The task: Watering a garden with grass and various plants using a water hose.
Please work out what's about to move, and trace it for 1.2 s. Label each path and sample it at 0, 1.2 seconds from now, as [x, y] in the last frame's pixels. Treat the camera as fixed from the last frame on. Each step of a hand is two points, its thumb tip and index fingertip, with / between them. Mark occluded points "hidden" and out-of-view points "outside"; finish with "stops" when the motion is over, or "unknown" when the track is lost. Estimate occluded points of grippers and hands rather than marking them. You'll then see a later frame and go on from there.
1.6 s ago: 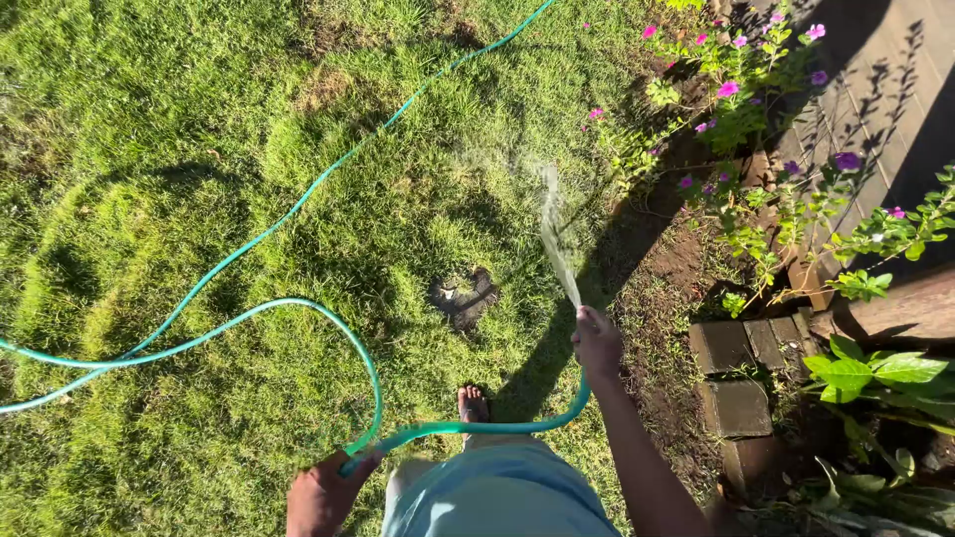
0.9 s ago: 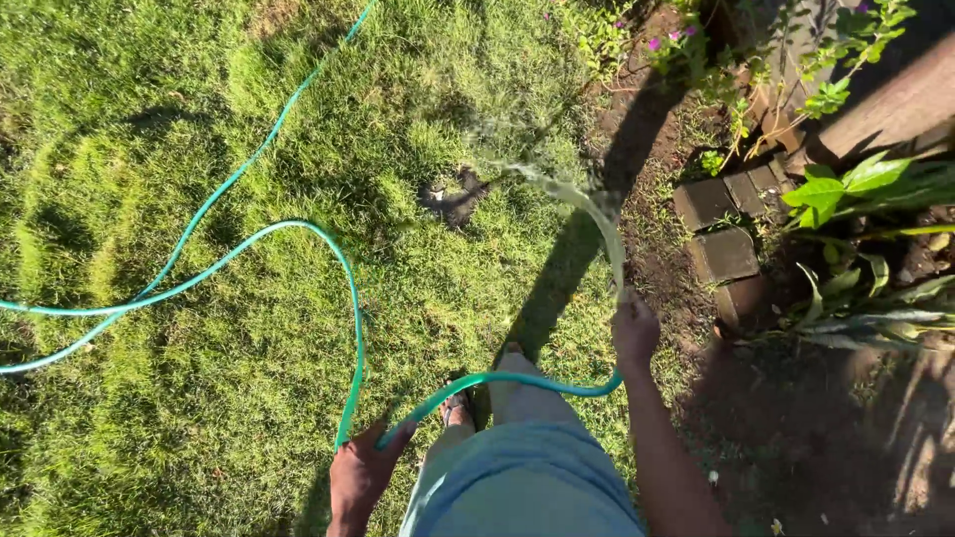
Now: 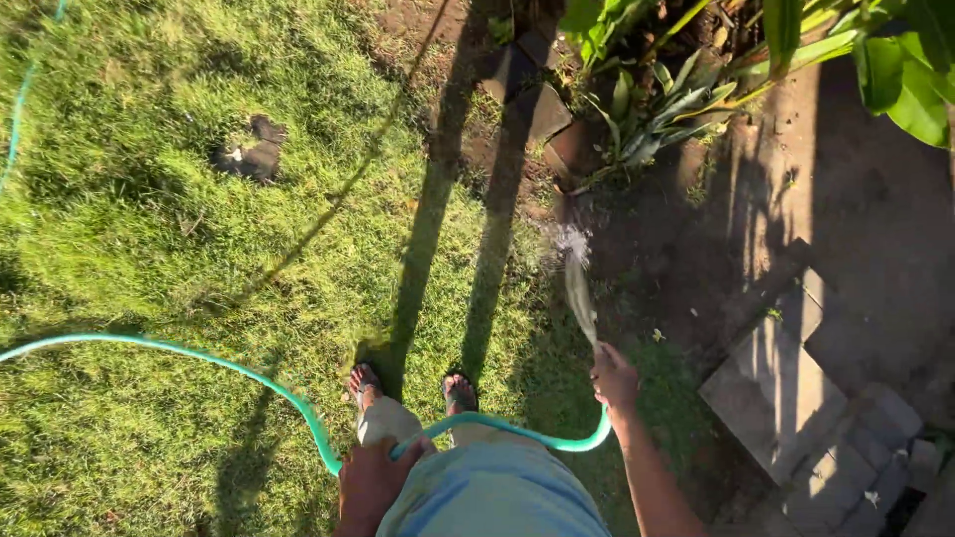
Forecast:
green garden hose: [492, 422] outside
left hand: [424, 445]/[398, 459] outside
right hand: [600, 353]/[597, 343] [376, 501]/[372, 489]

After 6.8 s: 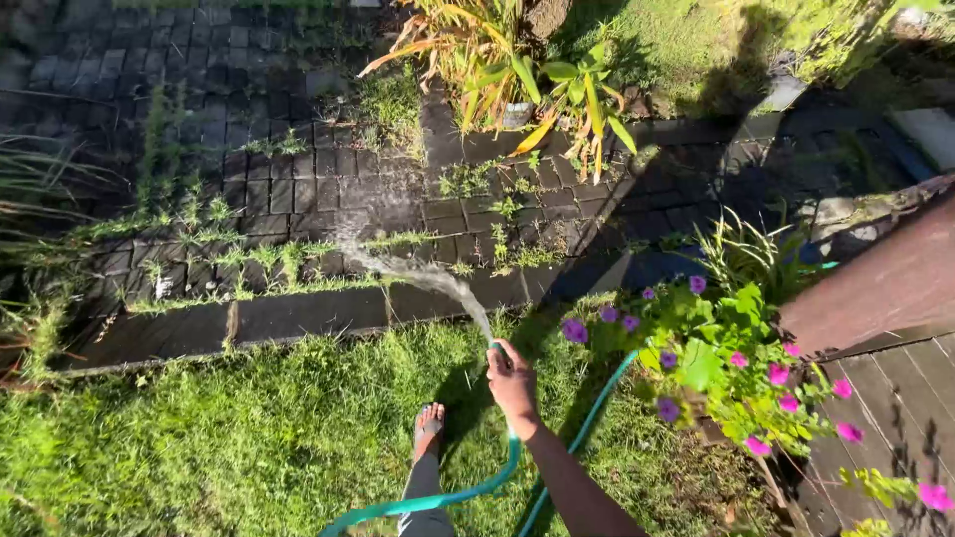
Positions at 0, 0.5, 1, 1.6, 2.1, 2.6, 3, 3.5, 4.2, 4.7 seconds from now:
green garden hose: [440, 501] [445, 243] [488, 131] [523, 108] [592, 88] [643, 78] [717, 42] [769, 15] outside outside
right hand: [491, 354]/[493, 341] [506, 169]/[504, 165] [537, 34]/[537, 34] [582, 28]/[580, 39] [640, 34]/[641, 42] [656, 15]/[648, 20] [775, 18]/[776, 23] [820, 2]/[820, 9] outside/[823, 6] outside

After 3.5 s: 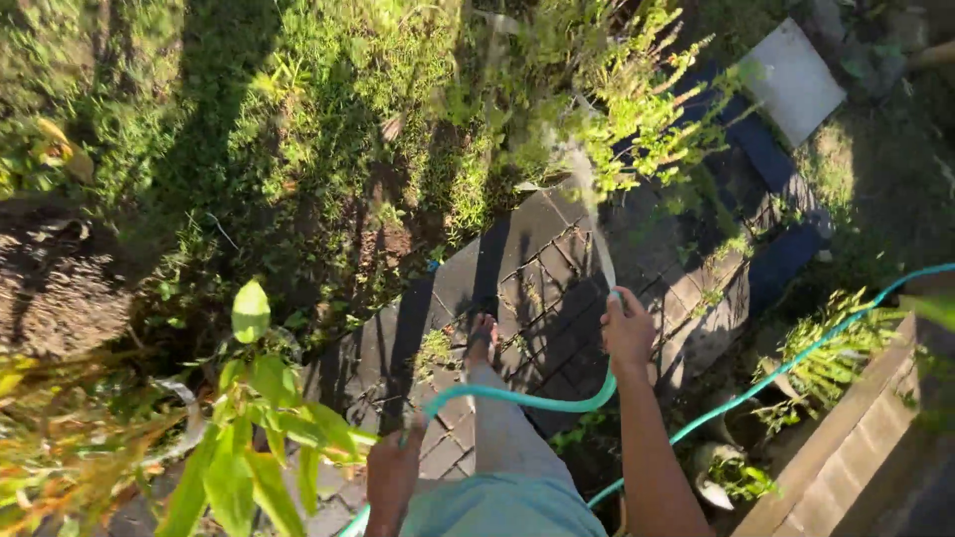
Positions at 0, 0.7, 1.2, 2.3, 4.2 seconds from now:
green garden hose: [519, 398] [549, 234] [484, 179] outside outside
left hand: [422, 419]/[414, 465] [446, 238]/[443, 284] [369, 201]/[367, 248] outside unknown
right hand: [614, 299]/[616, 288] [622, 158]/[622, 158] [582, 121]/[576, 126] outside outside

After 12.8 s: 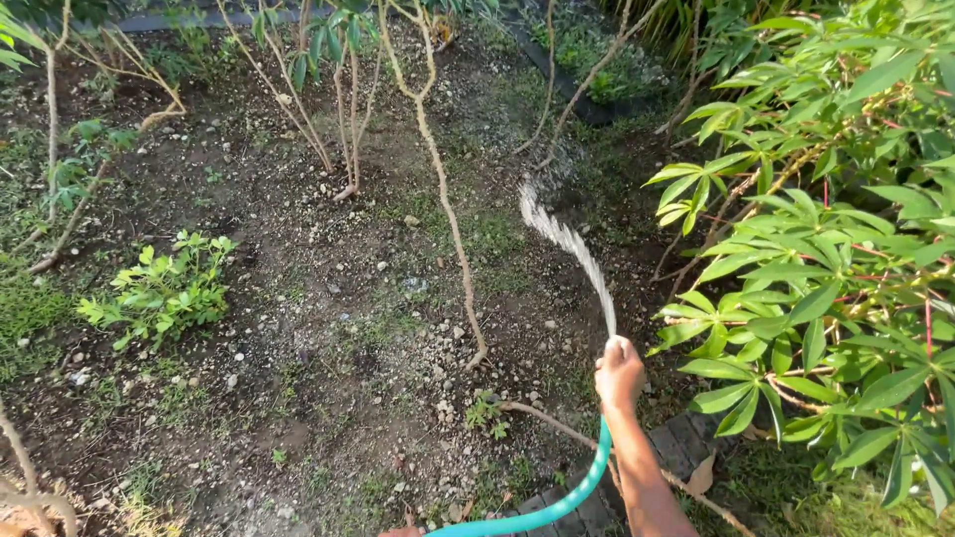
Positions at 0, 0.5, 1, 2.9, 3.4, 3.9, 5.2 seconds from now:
green garden hose: [549, 515] outside outside outside outside outside outside
right hand: [614, 340]/[609, 340] [592, 412]/[589, 403] [630, 501]/[620, 500] [467, 404]/[463, 392] [420, 410]/[418, 389] [459, 459]/[457, 443] [529, 427]/[523, 410]

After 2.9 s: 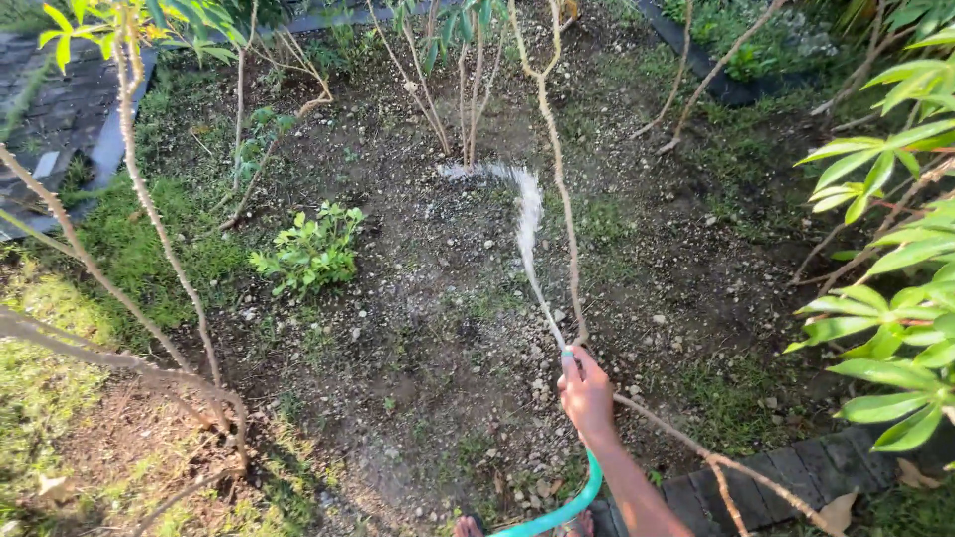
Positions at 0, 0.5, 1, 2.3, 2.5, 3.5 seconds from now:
green garden hose: [564, 513] [475, 496] outside outside outside outside
right hand: [572, 359]/[568, 349] [530, 352]/[528, 334] [558, 411]/[557, 397] [632, 393]/[626, 377] [653, 418]/[648, 411] [662, 492]/[658, 491]

